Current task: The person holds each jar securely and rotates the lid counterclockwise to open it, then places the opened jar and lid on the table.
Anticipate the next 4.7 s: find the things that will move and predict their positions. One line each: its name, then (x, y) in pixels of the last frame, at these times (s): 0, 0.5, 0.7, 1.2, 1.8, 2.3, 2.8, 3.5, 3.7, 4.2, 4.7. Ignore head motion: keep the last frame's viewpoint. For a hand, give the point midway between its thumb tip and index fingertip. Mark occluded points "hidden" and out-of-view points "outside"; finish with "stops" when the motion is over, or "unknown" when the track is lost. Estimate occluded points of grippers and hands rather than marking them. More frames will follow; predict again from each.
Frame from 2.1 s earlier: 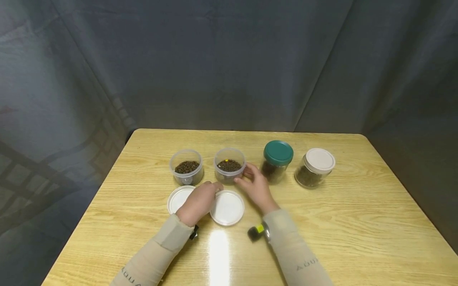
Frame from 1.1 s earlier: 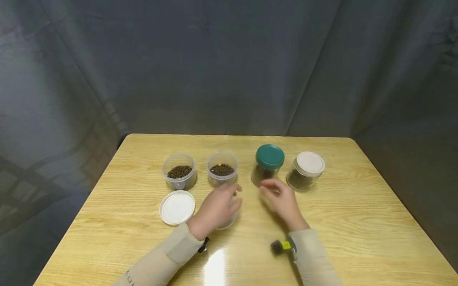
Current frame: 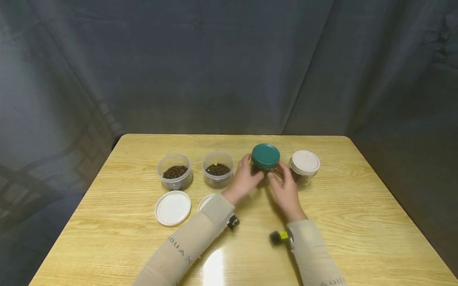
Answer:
teal screw lid: (266, 155) (266, 156) (267, 158) (266, 168) (266, 176) stops
wide glass jar of coffee beans: (262, 172) (262, 172) (263, 173) (263, 183) (261, 192) stops
left hand: (260, 162) (262, 164) (262, 167) (262, 178) (262, 188) stops
right hand: (277, 168) (276, 169) (276, 172) (276, 182) (277, 192) (281, 182) (281, 181) (279, 180) (277, 179) (280, 180) (282, 179)

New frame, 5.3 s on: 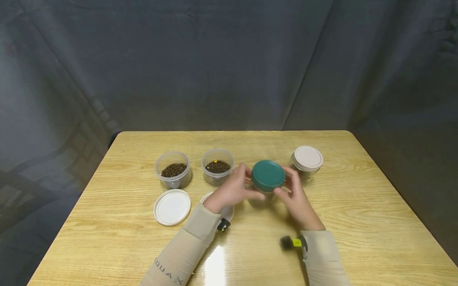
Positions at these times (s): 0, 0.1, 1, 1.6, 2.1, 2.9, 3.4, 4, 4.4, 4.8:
teal screw lid: (268, 175) (268, 174) (268, 175) (268, 176) (265, 174) (277, 166) (294, 173) (294, 194) (283, 205) (272, 210)
wide glass jar of coffee beans: (263, 191) (263, 190) (264, 191) (263, 191) (263, 191) (264, 186) (264, 184) (264, 177) (264, 173) (263, 170)
left hand: (262, 188) (262, 188) (262, 188) (263, 188) (264, 188) (263, 187) (262, 185) (261, 176) (261, 171) (260, 168)
right hand: (281, 178) (281, 178) (283, 175) (271, 183) (270, 185) (287, 173) (308, 172) (310, 184) (295, 190) (280, 197)

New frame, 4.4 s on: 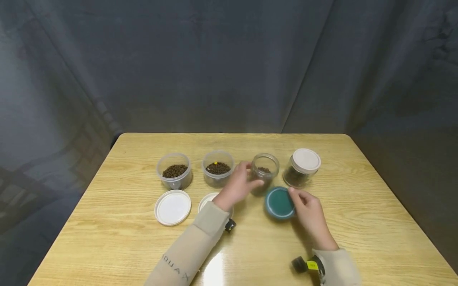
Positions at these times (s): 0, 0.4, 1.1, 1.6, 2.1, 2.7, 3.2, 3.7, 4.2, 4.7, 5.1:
teal screw lid: (281, 203) (271, 208) (265, 207) (266, 207) (278, 213) stops
left hand: (260, 172) (260, 169) (258, 167) (257, 167) (256, 166) (261, 163) (289, 180) (299, 171) (295, 166) (297, 168) (300, 171)
right hand: (294, 191) (279, 198) (270, 203) (268, 207) (268, 207) (279, 201) (305, 190) (325, 174) (320, 170) (317, 173) (316, 175)

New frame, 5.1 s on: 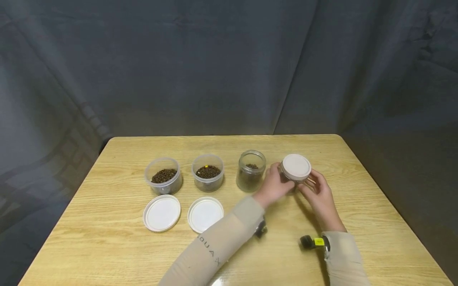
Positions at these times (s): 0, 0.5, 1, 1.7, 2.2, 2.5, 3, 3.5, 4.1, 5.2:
off-white screw lid: (296, 166) (297, 173) (295, 175) stops
small glass jar of coffee beans: (291, 181) (291, 188) (290, 191) stops
right hand: (306, 177) (308, 184) (307, 186) (309, 182) stops

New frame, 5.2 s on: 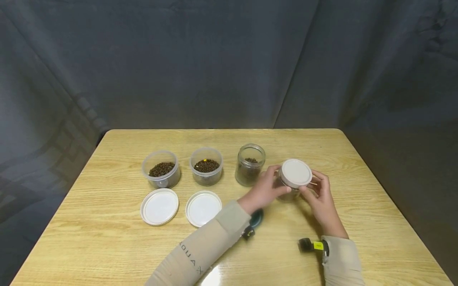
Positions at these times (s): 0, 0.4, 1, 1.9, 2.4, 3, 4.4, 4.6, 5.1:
off-white screw lid: (296, 172) (296, 172) (296, 172) (296, 173) (297, 173) (296, 173) (326, 171) (330, 174) (324, 183)
small glass jar of coffee beans: (290, 188) (291, 187) (290, 187) (290, 188) (290, 188) (290, 188) (293, 180) (293, 178) (293, 173)
left hand: (289, 177) (289, 178) (289, 178) (289, 178) (290, 179) (290, 178) (291, 174) (291, 172) (292, 168)
right hand: (310, 179) (312, 177) (308, 178) (315, 177) (307, 180) (298, 185) (339, 176) (344, 178) (344, 181)

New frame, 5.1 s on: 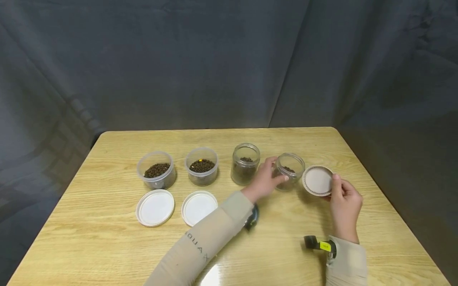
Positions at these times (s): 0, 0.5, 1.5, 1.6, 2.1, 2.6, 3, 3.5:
off-white screw lid: (318, 181) (304, 194) (289, 208) stops
right hand: (338, 178) (318, 186) (295, 197) (294, 199) stops

